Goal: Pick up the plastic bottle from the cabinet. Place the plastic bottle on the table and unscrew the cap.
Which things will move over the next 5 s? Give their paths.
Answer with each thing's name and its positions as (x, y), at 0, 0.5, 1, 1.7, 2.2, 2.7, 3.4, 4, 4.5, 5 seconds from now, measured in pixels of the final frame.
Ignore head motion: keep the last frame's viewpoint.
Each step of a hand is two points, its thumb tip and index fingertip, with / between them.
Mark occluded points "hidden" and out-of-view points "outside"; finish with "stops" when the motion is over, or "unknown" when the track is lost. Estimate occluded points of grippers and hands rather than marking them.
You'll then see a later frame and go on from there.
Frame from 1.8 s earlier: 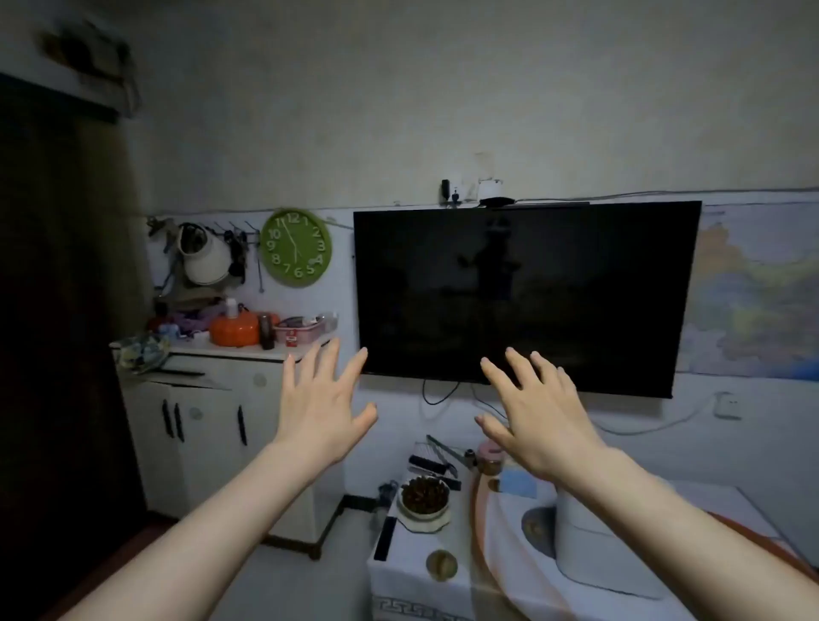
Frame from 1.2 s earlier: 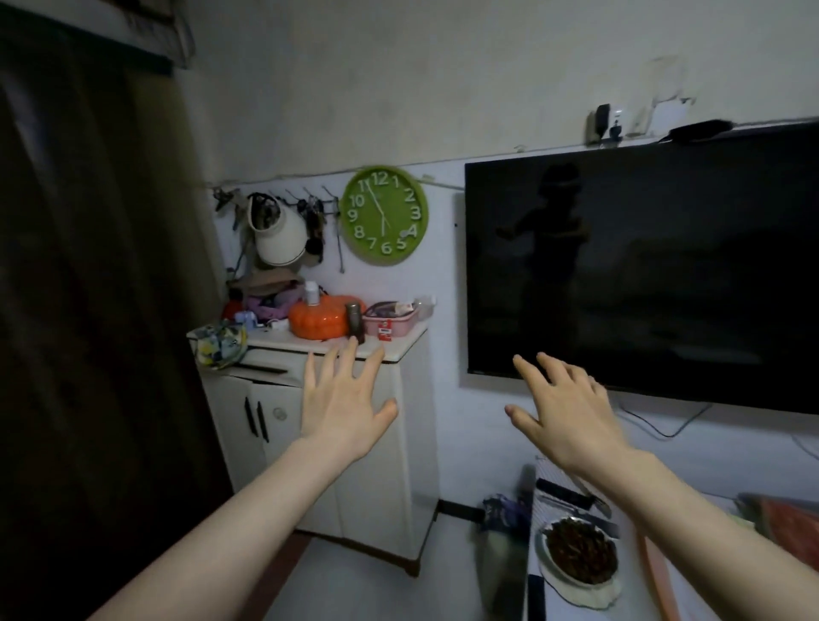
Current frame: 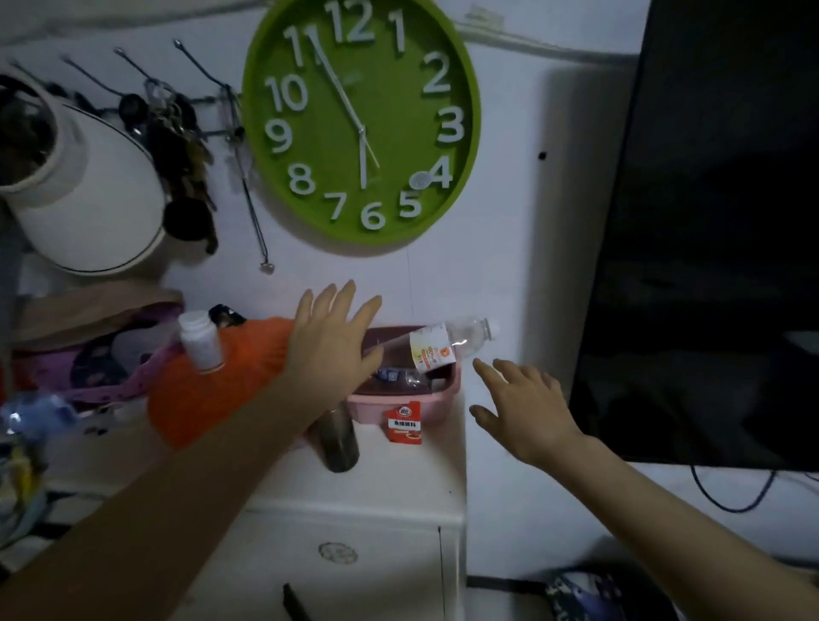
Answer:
clear plastic bottle with blue label: (394, 379) (400, 374) (409, 387) (491, 394) outside hidden hidden hidden hidden hidden
left hand: (382, 342)/(378, 290) (396, 377)/(401, 364) (402, 388)/(420, 379) (486, 388)/(509, 368) outside unknown
right hand: (470, 401)/(476, 354) (433, 372)/(435, 346) (432, 372)/(442, 353) (511, 440)/(556, 411) unknown

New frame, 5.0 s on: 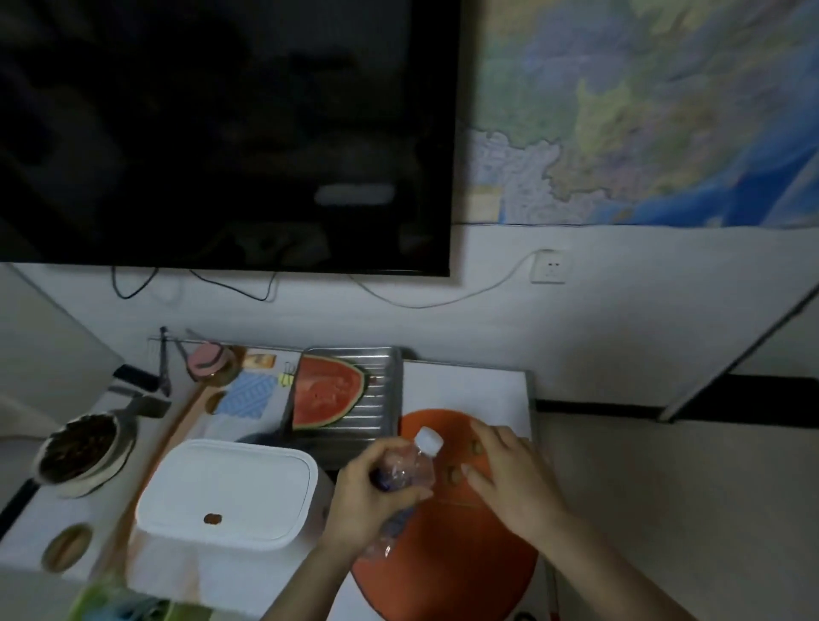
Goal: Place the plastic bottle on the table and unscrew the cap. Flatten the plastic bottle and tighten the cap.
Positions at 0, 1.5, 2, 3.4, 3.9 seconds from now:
clear plastic bottle with blue label: (398, 489) (405, 473) (406, 477) (423, 524) (422, 526)
white bottle cap: (429, 442) (448, 428) (451, 440) (494, 511) (494, 524)
left hand: (429, 502)/(416, 453) (440, 484)/(422, 427) (441, 492)/(422, 438) (441, 541)/(433, 501) (433, 543)/(427, 512)
right hand: (461, 455)/(471, 408) (434, 439)/(432, 408) (445, 455)/(433, 421) (494, 499)/(491, 505) (493, 526)/(494, 523)

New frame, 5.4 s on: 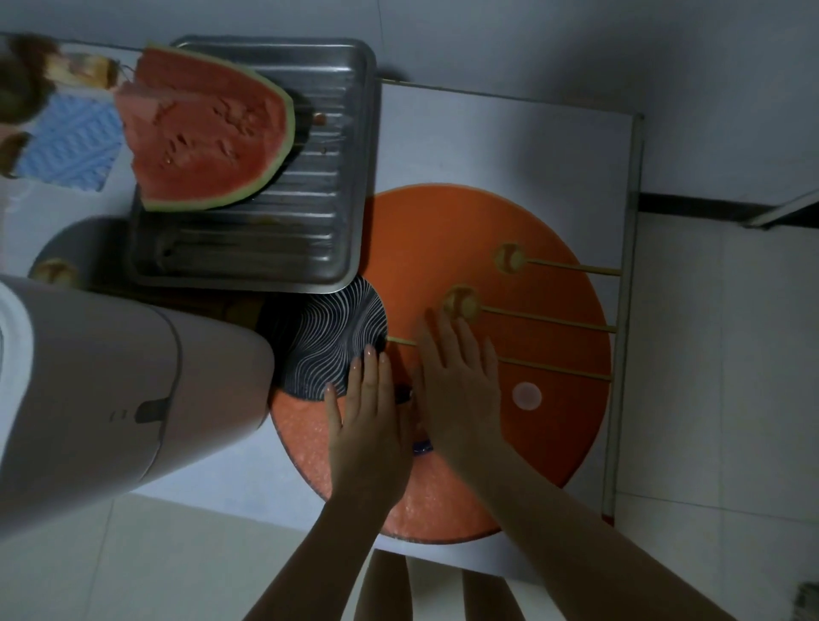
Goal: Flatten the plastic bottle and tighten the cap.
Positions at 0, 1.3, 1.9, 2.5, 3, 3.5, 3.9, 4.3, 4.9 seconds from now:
left hand: (406, 402)/(379, 359) (388, 368)/(369, 351) (389, 382)/(372, 351) (393, 382)/(361, 332) (388, 375)/(362, 341) (387, 378)/(365, 347) (385, 376)/(362, 346) (385, 361)/(366, 327) (444, 446)/(416, 382)
right hand: (417, 361)/(424, 316) (400, 362)/(421, 334) (396, 365)/(419, 334) (398, 351)/(416, 320) (397, 340)/(417, 318) (393, 361)/(419, 323) (394, 361)/(418, 326) (395, 360)/(419, 316) (477, 362)/(481, 316)

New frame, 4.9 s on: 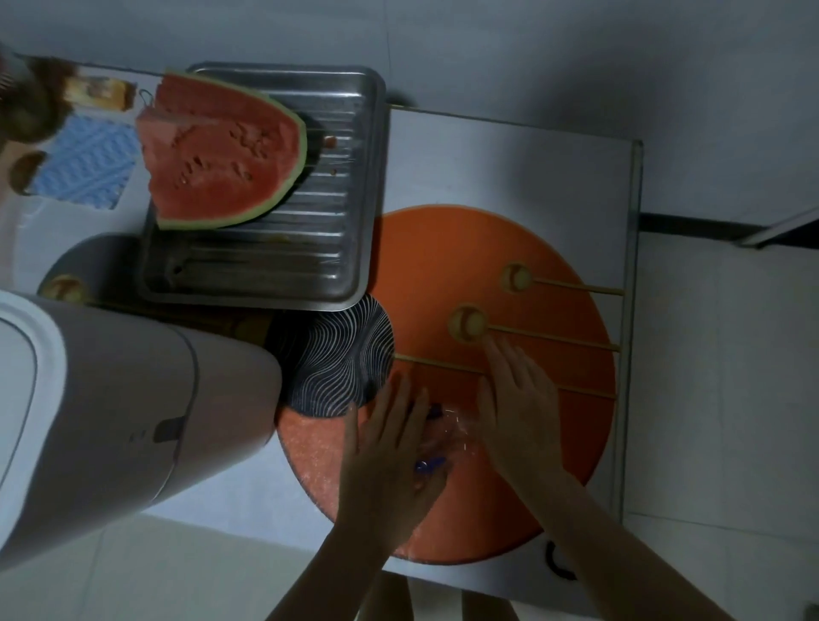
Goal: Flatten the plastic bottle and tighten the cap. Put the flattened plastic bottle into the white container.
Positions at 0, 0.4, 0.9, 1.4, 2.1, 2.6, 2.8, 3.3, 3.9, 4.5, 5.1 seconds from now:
clear plastic bottle with blue label: (430, 439) (439, 442) (429, 429) (474, 422) hidden hidden hidden hidden hidden hidden outside
white bottle cap: (532, 414) (532, 414) (548, 402) (686, 396) hidden hidden hidden hidden hidden hidden hidden
left hand: (451, 464)/(423, 399) (468, 480)/(427, 398) (446, 467)/(420, 384) (533, 524)/(485, 330) unknown
right hand: (484, 379)/(487, 334) (528, 444)/(533, 389) (543, 400)/(542, 386) (760, 433)/(678, 337) unknown

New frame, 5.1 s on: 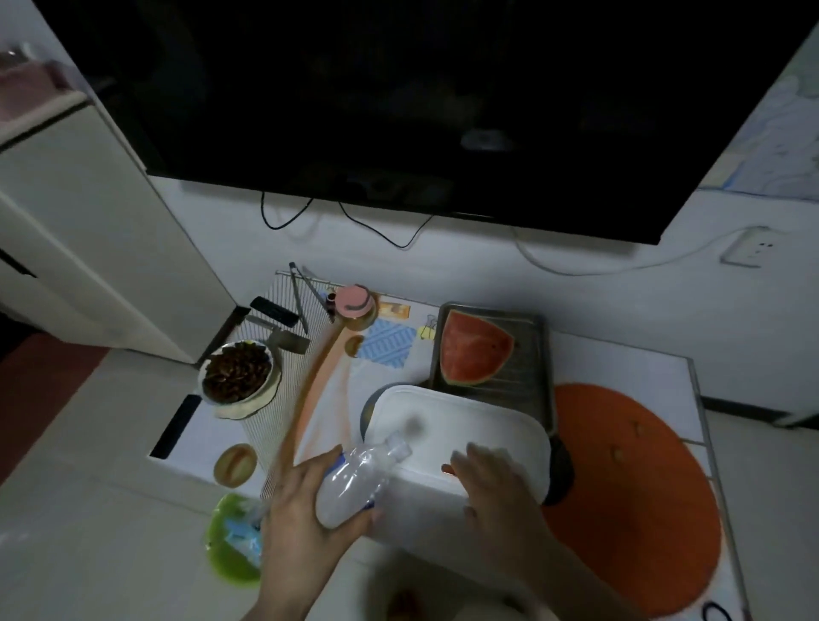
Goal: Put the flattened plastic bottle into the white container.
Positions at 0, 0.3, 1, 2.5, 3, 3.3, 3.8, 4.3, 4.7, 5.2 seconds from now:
clear plastic bottle with blue label: (356, 483) (350, 466) (336, 466) (450, 457) (450, 457) hidden hidden hidden hidden hidden
white bottle cap: (398, 448) (390, 434) (378, 430) hidden hidden hidden hidden hidden hidden hidden
white container lid: (457, 439) (457, 439) (457, 443) (463, 388) (464, 418) (460, 442) stops
left hand: (378, 520)/(343, 451) (366, 498)/(339, 436) (361, 495)/(328, 434) (455, 477)/(434, 416) (432, 506)/(404, 465) (428, 511)/(411, 443) (427, 518)/(403, 448) (425, 512)/(423, 449) (430, 507)/(433, 451) (434, 507)/(436, 451)
right hand: (461, 500)/(448, 452) (465, 500)/(449, 452) (466, 506)/(452, 455) (539, 443)/(535, 382) (533, 498)/(523, 438) (526, 539)/(507, 477) (532, 532)/(508, 471) (509, 533)/(498, 469) (460, 551)/(458, 493) (466, 572)/(469, 504)

